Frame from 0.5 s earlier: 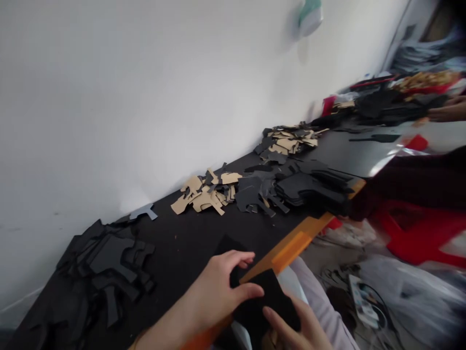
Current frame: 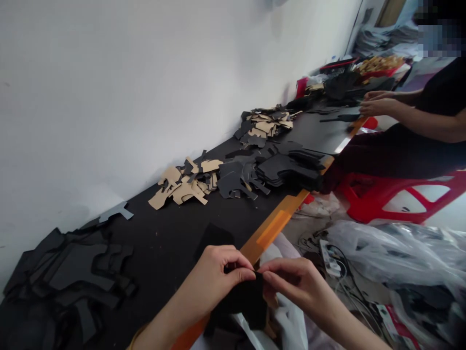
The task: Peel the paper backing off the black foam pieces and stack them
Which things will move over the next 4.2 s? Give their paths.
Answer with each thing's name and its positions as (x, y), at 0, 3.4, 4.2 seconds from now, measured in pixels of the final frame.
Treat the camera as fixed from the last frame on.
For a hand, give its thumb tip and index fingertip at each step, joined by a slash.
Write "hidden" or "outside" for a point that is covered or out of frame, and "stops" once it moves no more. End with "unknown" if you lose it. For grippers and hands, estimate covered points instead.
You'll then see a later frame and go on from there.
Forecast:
black foam piece with stem: (244, 297) (201, 240) (203, 245)
left hand: (256, 273)/(257, 280) (195, 218)/(194, 214) (199, 224)/(196, 220)
right hand: (259, 273)/(254, 282) (252, 296)/(244, 289) (239, 276)/(233, 284)

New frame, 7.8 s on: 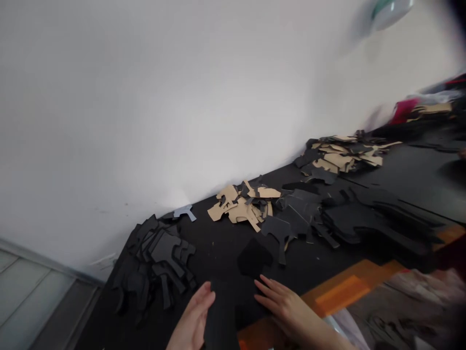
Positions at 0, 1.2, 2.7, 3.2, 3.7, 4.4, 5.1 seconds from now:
black foam piece with stem: (184, 211) (187, 203) (255, 258) (251, 254) (254, 257) stops
right hand: (272, 321)/(254, 300) (183, 210)/(184, 211) (274, 305)/(266, 295) (275, 304)/(265, 295) (274, 307)/(265, 299) (273, 306)/(264, 299) (273, 303)/(263, 301)

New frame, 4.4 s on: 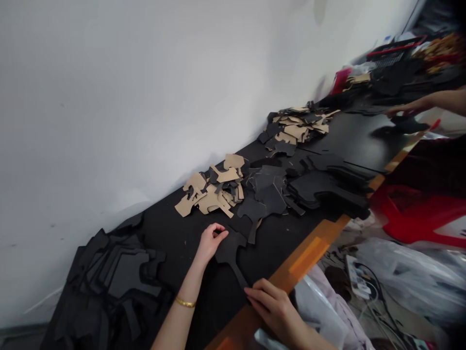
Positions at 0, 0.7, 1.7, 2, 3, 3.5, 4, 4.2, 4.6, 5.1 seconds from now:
black foam piece with stem: (229, 249) (228, 249) (230, 247) (229, 247) (229, 245) (229, 246) (232, 252) (233, 250) (233, 253) (239, 249)
left hand: (227, 232)/(225, 232) (233, 247)/(226, 233) (233, 249)/(226, 234) (231, 249)/(225, 234) (229, 248)/(221, 232) (230, 249)/(220, 217) (249, 257)/(244, 229) (256, 272)/(249, 236) (245, 254)/(244, 234) (239, 251)/(231, 227)
right hand: (252, 297)/(243, 293) (251, 295)/(242, 295) (267, 304)/(247, 290) (261, 300)/(246, 292) (259, 304)/(243, 295) unknown

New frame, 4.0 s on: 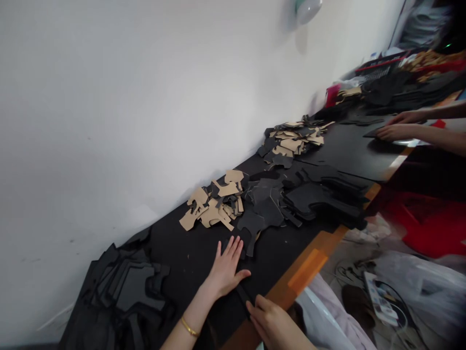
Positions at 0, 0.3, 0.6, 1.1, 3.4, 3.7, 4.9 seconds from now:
black foam piece with stem: (232, 264) (232, 263) (233, 264) (238, 259) (120, 300) stops
black foam piece with stem: hidden hidden hidden hidden hidden (222, 272) (270, 329)
left hand: (248, 270)/(244, 242) (255, 285)/(248, 249) (244, 267)/(243, 247) (239, 264)/(231, 240) unknown
right hand: (257, 313)/(245, 310) (257, 314)/(245, 313) (256, 314)/(244, 315) (253, 266)/(241, 262) (216, 226)/(211, 217) (227, 278)/(229, 267) (264, 303)/(273, 307)

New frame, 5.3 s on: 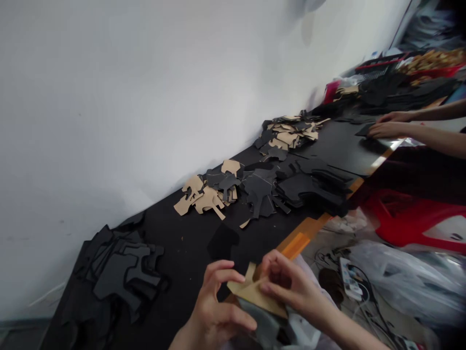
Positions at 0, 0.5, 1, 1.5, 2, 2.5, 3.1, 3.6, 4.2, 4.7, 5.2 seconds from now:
black foam piece with stem: (256, 306) (177, 305) (215, 246) (221, 240) stops
left hand: (249, 314)/(251, 326) (147, 268)/(159, 276) (212, 236)/(210, 231) (220, 231)/(216, 229) (221, 233)/(217, 230) (221, 234)/(218, 231) (221, 235)/(218, 232) (220, 235)/(218, 232) (223, 242)/(219, 233) stops
right hand: (260, 285)/(264, 274) (311, 246)/(315, 242) (268, 303)/(259, 303) (239, 282)/(230, 281) (240, 281)/(232, 279) (241, 281)/(232, 277) (241, 281)/(233, 278) (240, 280)/(232, 278) (239, 277)/(232, 282) (250, 288)/(234, 282) (249, 292)/(234, 279)

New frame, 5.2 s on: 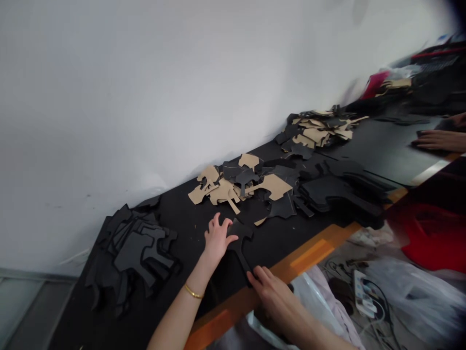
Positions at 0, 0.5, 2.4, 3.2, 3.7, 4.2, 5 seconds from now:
black foam piece with stem: (237, 236) (236, 236) hidden (134, 258) stops
black foam piece with stem: hidden hidden hidden (263, 252) (275, 267) (273, 286) (273, 293)
left hand: (236, 237)/(233, 227) (236, 234)/(225, 209) (157, 234)/(146, 218) (251, 240)/(250, 235) (284, 264)/(277, 251) (285, 270)/(286, 273) (287, 281)/(285, 280)
right hand: (262, 290)/(246, 274) (263, 288)/(247, 273) (254, 225)/(241, 212) (275, 325)/(256, 307) (288, 267)/(281, 260) (292, 271)/(285, 275) (291, 276)/(284, 282)

